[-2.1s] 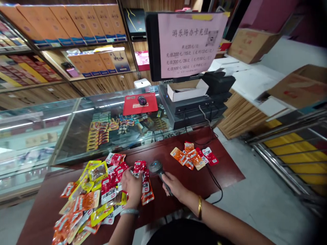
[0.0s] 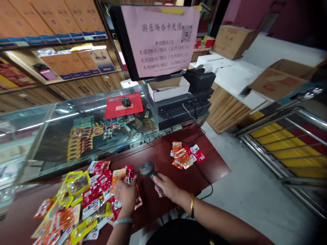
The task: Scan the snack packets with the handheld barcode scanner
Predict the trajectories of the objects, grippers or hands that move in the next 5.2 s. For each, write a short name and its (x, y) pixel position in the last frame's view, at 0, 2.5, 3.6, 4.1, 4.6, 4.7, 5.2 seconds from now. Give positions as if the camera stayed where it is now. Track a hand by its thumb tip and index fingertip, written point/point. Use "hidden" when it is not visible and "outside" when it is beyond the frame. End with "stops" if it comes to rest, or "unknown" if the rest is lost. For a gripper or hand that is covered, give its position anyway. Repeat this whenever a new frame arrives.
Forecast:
handheld barcode scanner: (150, 171) (143, 179) (181, 154) (146, 167) (129, 183) (138, 178) (178, 159)
orange snack packet: (184, 160) hidden (120, 159) stops
orange snack packet: (177, 147) (177, 147) (171, 148) (141, 165) (109, 180) (107, 182) (123, 174)
right hand: (154, 176)/(155, 182) (148, 184)/(150, 189) (186, 158)/(182, 163) (151, 172)/(152, 177) (134, 189)/(137, 193) (143, 183)/(146, 188) (183, 163)/(180, 169)

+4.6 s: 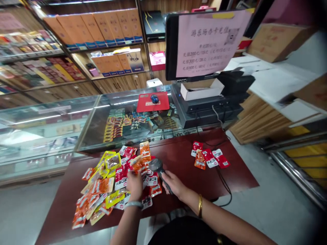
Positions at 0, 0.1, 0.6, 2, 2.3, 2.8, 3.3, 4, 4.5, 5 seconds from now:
handheld barcode scanner: (157, 168) (165, 166) (202, 157) (169, 162) (165, 164) (163, 165) (188, 159) (188, 160) (168, 164) (169, 165)
orange snack packet: (136, 163) (135, 164) (147, 161) (147, 161) (147, 161) hidden hidden hidden hidden hidden
orange snack packet: hidden hidden hidden (174, 161) (174, 161) (174, 161) (173, 155) (167, 158) (160, 161) (145, 162)
red snack packet: (197, 148) (197, 148) (197, 148) (161, 162) (158, 161) (142, 160) (145, 155) (145, 155) (145, 155) hidden
left hand: (140, 170)/(136, 172) (141, 167)/(132, 167) (186, 153)/(183, 149) (162, 164)/(160, 165) (158, 165)/(157, 165) (145, 161)/(139, 159) (179, 163)/(172, 154) (166, 160)/(166, 157) (162, 165)/(160, 162) (147, 166)/(143, 162)
right hand: (163, 174)/(163, 179) (171, 171)/(170, 177) (209, 162)/(203, 168) (174, 168)/(173, 174) (170, 170)/(170, 175) (168, 170)/(167, 176) (194, 165)/(191, 172) (195, 165)/(192, 173) (174, 171)/(173, 176) (175, 172)/(174, 178)

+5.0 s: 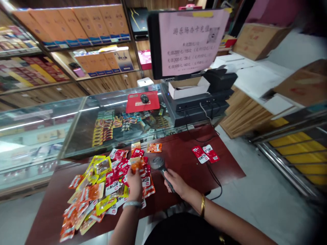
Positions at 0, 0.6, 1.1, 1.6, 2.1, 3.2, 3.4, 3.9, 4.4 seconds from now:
handheld barcode scanner: (159, 165) (202, 156) (211, 156) (190, 157) (155, 167) (207, 155) (220, 157) (224, 161) (184, 159)
red snack packet: (200, 154) (200, 154) (197, 149) (177, 153) (151, 164) hidden hidden hidden hidden
red snack packet: (211, 153) (211, 153) (211, 153) (211, 153) (211, 153) (211, 153) (210, 149) (204, 151) (173, 161)
left hand: (138, 167)/(134, 164) (188, 154)/(184, 148) (192, 151)/(192, 149) (180, 158)/(178, 154) (155, 165)/(153, 164) (199, 153)/(199, 149) (209, 151)/(212, 146) (203, 152)/(200, 148) (174, 162)/(170, 160)
right hand: (165, 172)/(165, 177) (208, 161)/(201, 165) (218, 162)/(209, 165) (197, 162)/(193, 168) (160, 172)/(161, 177) (215, 161)/(205, 162) (228, 162)/(218, 164) (232, 166)/(222, 169) (191, 166)/(190, 172)

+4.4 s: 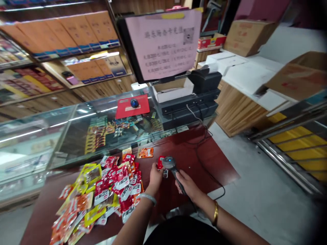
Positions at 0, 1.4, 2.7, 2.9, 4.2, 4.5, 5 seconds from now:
handheld barcode scanner: (170, 165) (127, 187) (160, 160) (160, 161) (164, 164) (145, 172) (137, 176)
orange snack packet: (146, 152) (146, 152) (148, 158) (150, 160) (179, 155) stops
red snack packet: (163, 166) (119, 180) hidden hidden hidden hidden hidden
red snack packet: hidden hidden hidden hidden hidden (119, 176) (125, 172)
left hand: (164, 167)/(160, 166) (118, 185)/(115, 186) (146, 156)/(146, 154) (146, 159)/(146, 159) (150, 167)/(147, 165) (127, 177)/(116, 176) (130, 178)/(124, 175)
right hand: (176, 172)/(177, 178) (130, 193)/(135, 195) (164, 165)/(166, 173) (164, 167)/(166, 174) (168, 170)/(170, 177) (149, 178)/(153, 184) (141, 181)/(144, 185)

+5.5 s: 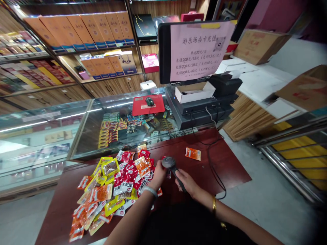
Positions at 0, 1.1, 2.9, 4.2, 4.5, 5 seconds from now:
handheld barcode scanner: (170, 165) (161, 169) (165, 159) (172, 160) (167, 161) (169, 158)
orange snack packet: (142, 148) (142, 148) (142, 148) (142, 148) (145, 151) (160, 156)
orange snack packet: (142, 165) (144, 159) (181, 158) stops
red snack packet: (165, 165) (187, 163) stops
red snack packet: hidden hidden (155, 158) (180, 163) stops
left hand: (170, 167)/(166, 163) (145, 168)/(142, 168) (155, 164)/(154, 155) (147, 154)/(140, 152) (145, 157)/(139, 155) (162, 163)/(159, 163)
right hand: (176, 171)/(175, 177) (167, 174)/(166, 178) (169, 164)/(170, 170) (177, 166)/(176, 173) (172, 166)/(171, 172) (174, 164)/(175, 171)

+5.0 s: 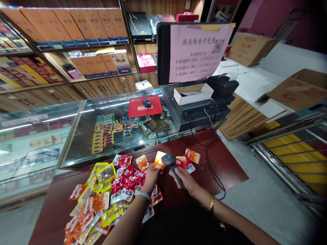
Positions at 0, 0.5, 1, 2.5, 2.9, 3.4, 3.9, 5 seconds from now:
handheld barcode scanner: (170, 162) (172, 166) (167, 169) (169, 170) (169, 169) (170, 170) (170, 170) (166, 174)
orange snack packet: (160, 160) (170, 171) (186, 176) (186, 176) (186, 176) (186, 176) (186, 176) hidden
orange snack packet: (143, 163) (143, 163) (147, 162) (196, 173) stops
red snack packet: hidden hidden hidden (151, 172) (154, 167) (162, 169) hidden (177, 167)
left hand: (162, 166)/(159, 167) (171, 171)/(168, 166) (148, 167)/(141, 167) (151, 175)/(146, 171) (155, 165)/(150, 165) (160, 171)/(158, 166) unknown
right hand: (176, 168)/(176, 175) (178, 171)/(177, 177) (174, 176)/(173, 181) (176, 176)/(173, 180) (176, 177)/(174, 181) (176, 178)/(176, 182) (178, 178)/(177, 182) (173, 181)/(174, 186)

